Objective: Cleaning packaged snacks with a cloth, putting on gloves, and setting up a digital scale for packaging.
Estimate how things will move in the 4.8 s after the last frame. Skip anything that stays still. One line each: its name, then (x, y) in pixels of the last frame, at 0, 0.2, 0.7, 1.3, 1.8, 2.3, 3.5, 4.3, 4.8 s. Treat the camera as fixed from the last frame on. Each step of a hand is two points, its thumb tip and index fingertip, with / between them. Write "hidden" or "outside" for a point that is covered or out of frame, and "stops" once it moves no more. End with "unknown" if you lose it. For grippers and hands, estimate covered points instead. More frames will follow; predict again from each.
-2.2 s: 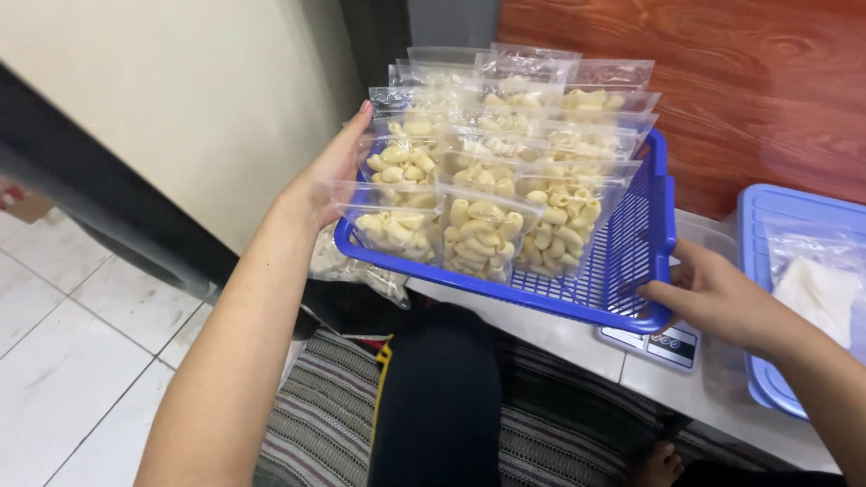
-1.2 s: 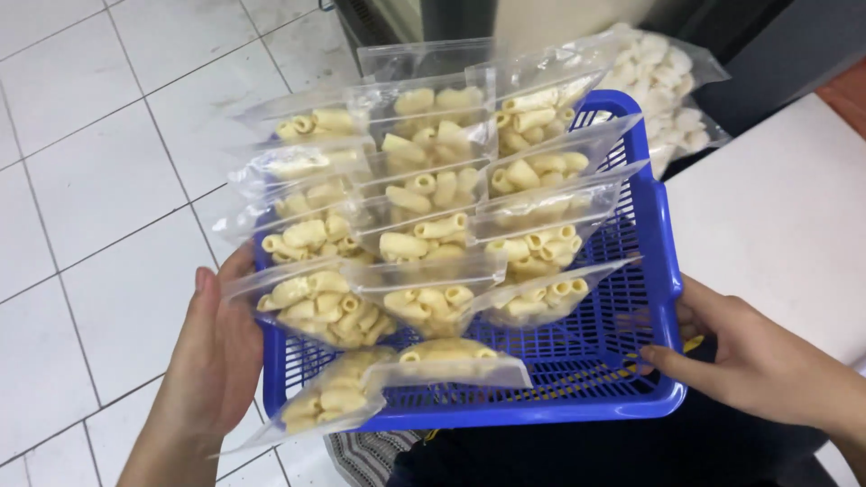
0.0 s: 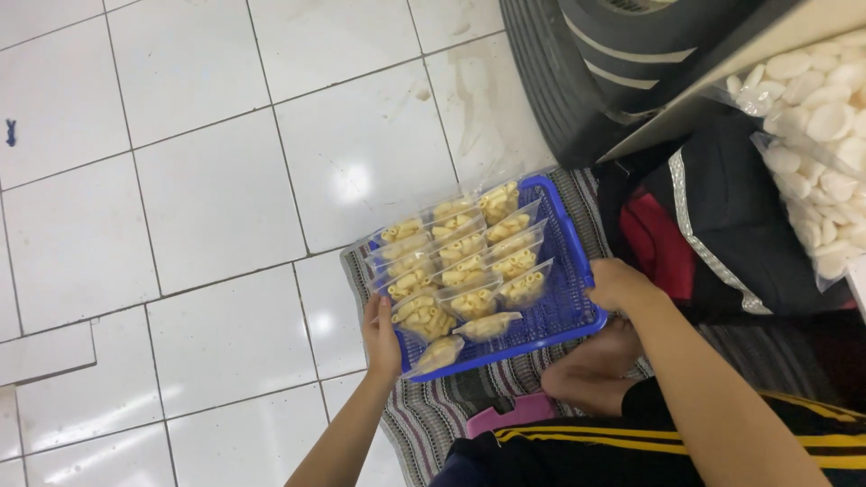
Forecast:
left hand: (391, 291)/(386, 288) (417, 277)/(395, 278) (433, 278)/(422, 262) outside outside outside outside outside outside
right hand: (581, 293)/(589, 279) (596, 292)/(595, 287) (621, 299)/(606, 277) outside outside outside outside outside outside

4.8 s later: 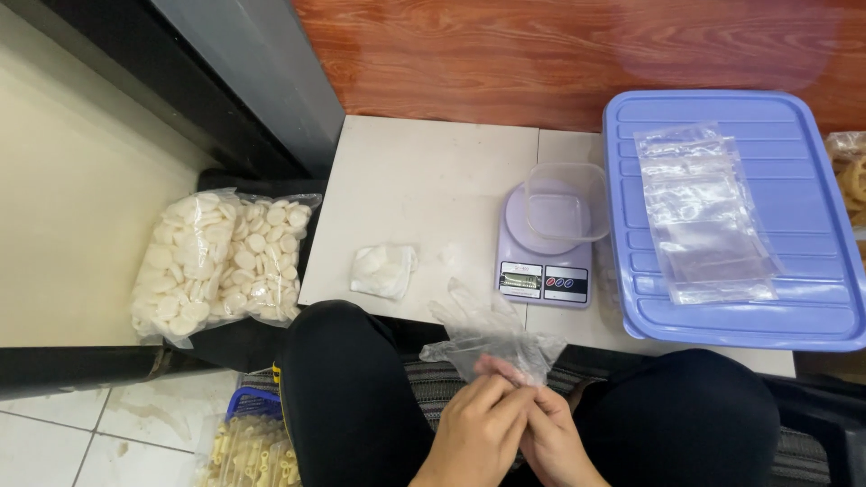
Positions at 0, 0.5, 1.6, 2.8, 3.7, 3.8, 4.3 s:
left hand: (525, 403)/(532, 395) (515, 428)/(517, 421) (527, 417)/(512, 438) (525, 427)/(505, 436) (508, 442)/(503, 440) (513, 441)/(506, 446) (525, 455)/(509, 447)
right hand: (512, 391)/(489, 365) (540, 358)/(487, 333) (556, 346)/(510, 320) (461, 362)/(477, 309) (468, 372)/(449, 373) (478, 370)/(448, 369) (536, 353)/(475, 312)

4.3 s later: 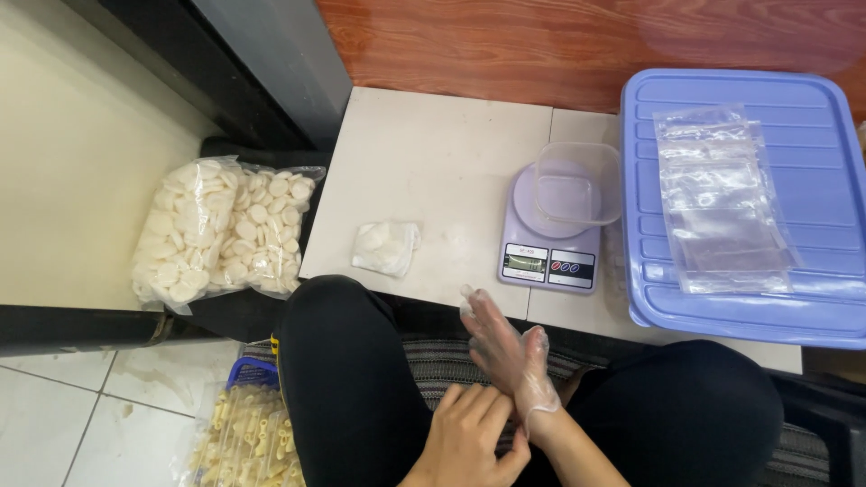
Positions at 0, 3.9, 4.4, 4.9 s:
left hand: (524, 434)/(507, 425) (643, 444)/(611, 433) (618, 452)/(644, 471) (592, 363)/(584, 357)

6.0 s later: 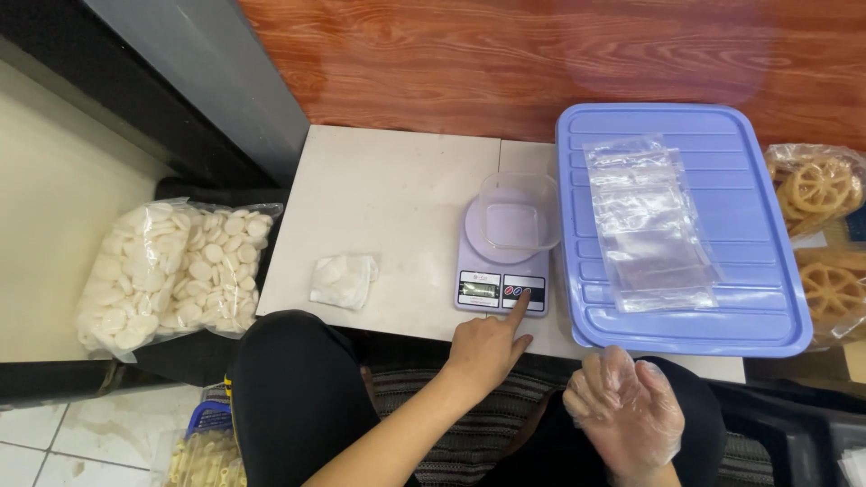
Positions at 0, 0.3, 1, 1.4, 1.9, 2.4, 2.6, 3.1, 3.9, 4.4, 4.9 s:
lavender digital scale: (503, 258) (503, 258) (504, 258) (473, 260) stops
small clear plastic container: (520, 212) (520, 212) (520, 212) (520, 212) (481, 212) (476, 209) stops
left hand: (530, 337)/(525, 293) (497, 319)/(499, 290) (458, 264)/(451, 244) (427, 265)/(426, 247) (456, 225)/(434, 191) (438, 212)/(441, 182) (446, 201)/(432, 177) (334, 177)/(334, 152) (469, 317)/(475, 289) (503, 345)/(497, 292) (501, 338)/(492, 292)
right hand: (639, 363)/(616, 391) (534, 363)/(520, 352) (497, 340)/(543, 300) (471, 348)/(513, 299) (478, 365)/(504, 306) (478, 365)/(502, 306) (477, 370)/(498, 308) (555, 342)/(558, 344) (678, 261)/(715, 259) (677, 261)/(715, 248) (677, 263)/(720, 246)

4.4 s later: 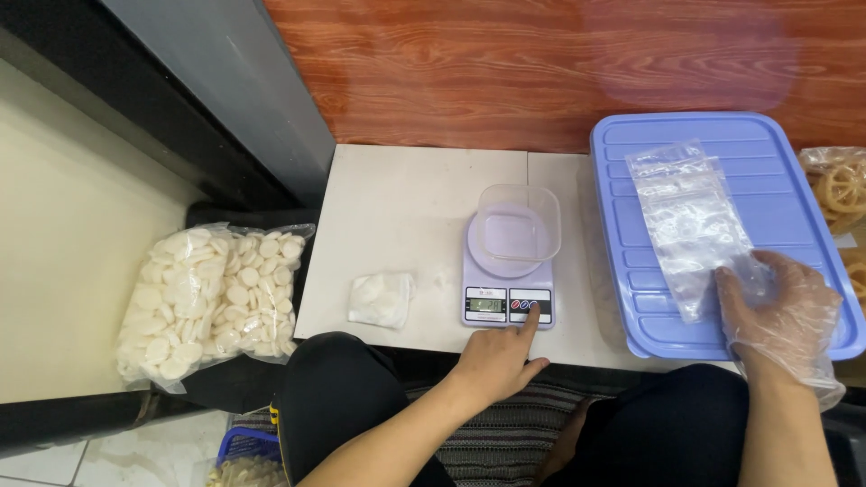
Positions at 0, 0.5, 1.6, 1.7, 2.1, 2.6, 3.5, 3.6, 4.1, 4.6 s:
clear zip bag: hidden hidden hidden hidden hidden hidden (706, 206) (742, 209) (556, 308) (474, 266)
clear zip bag: hidden hidden hidden hidden hidden hidden (709, 213) (746, 217) (565, 316) (826, 280)
left hand: (547, 360)/(536, 306) (547, 353)/(531, 307) (550, 353)/(537, 320) (552, 355)/(542, 348) (583, 439)/(554, 429) unknown
right hand: (722, 269)/(759, 253) (722, 270)/(763, 251) (720, 271)/(763, 262) (722, 272)/(769, 263) (777, 269)/(784, 256) (670, 293)/(691, 263) (729, 261)/(729, 235) (748, 287)/(739, 267) (607, 360)/(615, 339) (779, 331)/(817, 304)

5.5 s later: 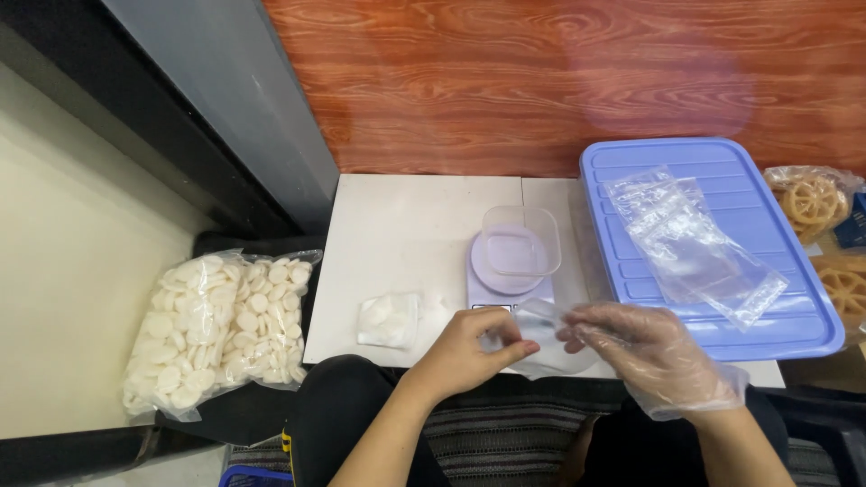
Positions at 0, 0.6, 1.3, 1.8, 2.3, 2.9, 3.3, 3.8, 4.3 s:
clear zip bag: (544, 335) (582, 209) (548, 205) (548, 205) (548, 205) (548, 205) (551, 205) (506, 243) (529, 286)
left hand: (536, 347)/(517, 355) (561, 463)/(543, 438) (557, 461)/(546, 430) (552, 459)/(542, 427) (550, 459)/(541, 427) (550, 454)/(541, 424) (552, 450)/(544, 419) (557, 475)/(582, 455) (390, 332)/(384, 288)
right hand: (584, 337)/(572, 315) (637, 201)/(629, 195) (587, 217)/(599, 178) (548, 368)/(539, 321) (548, 369)/(539, 322) (548, 319)/(540, 318) (566, 240)/(574, 212) (542, 294)/(530, 270) (564, 318)/(556, 306)

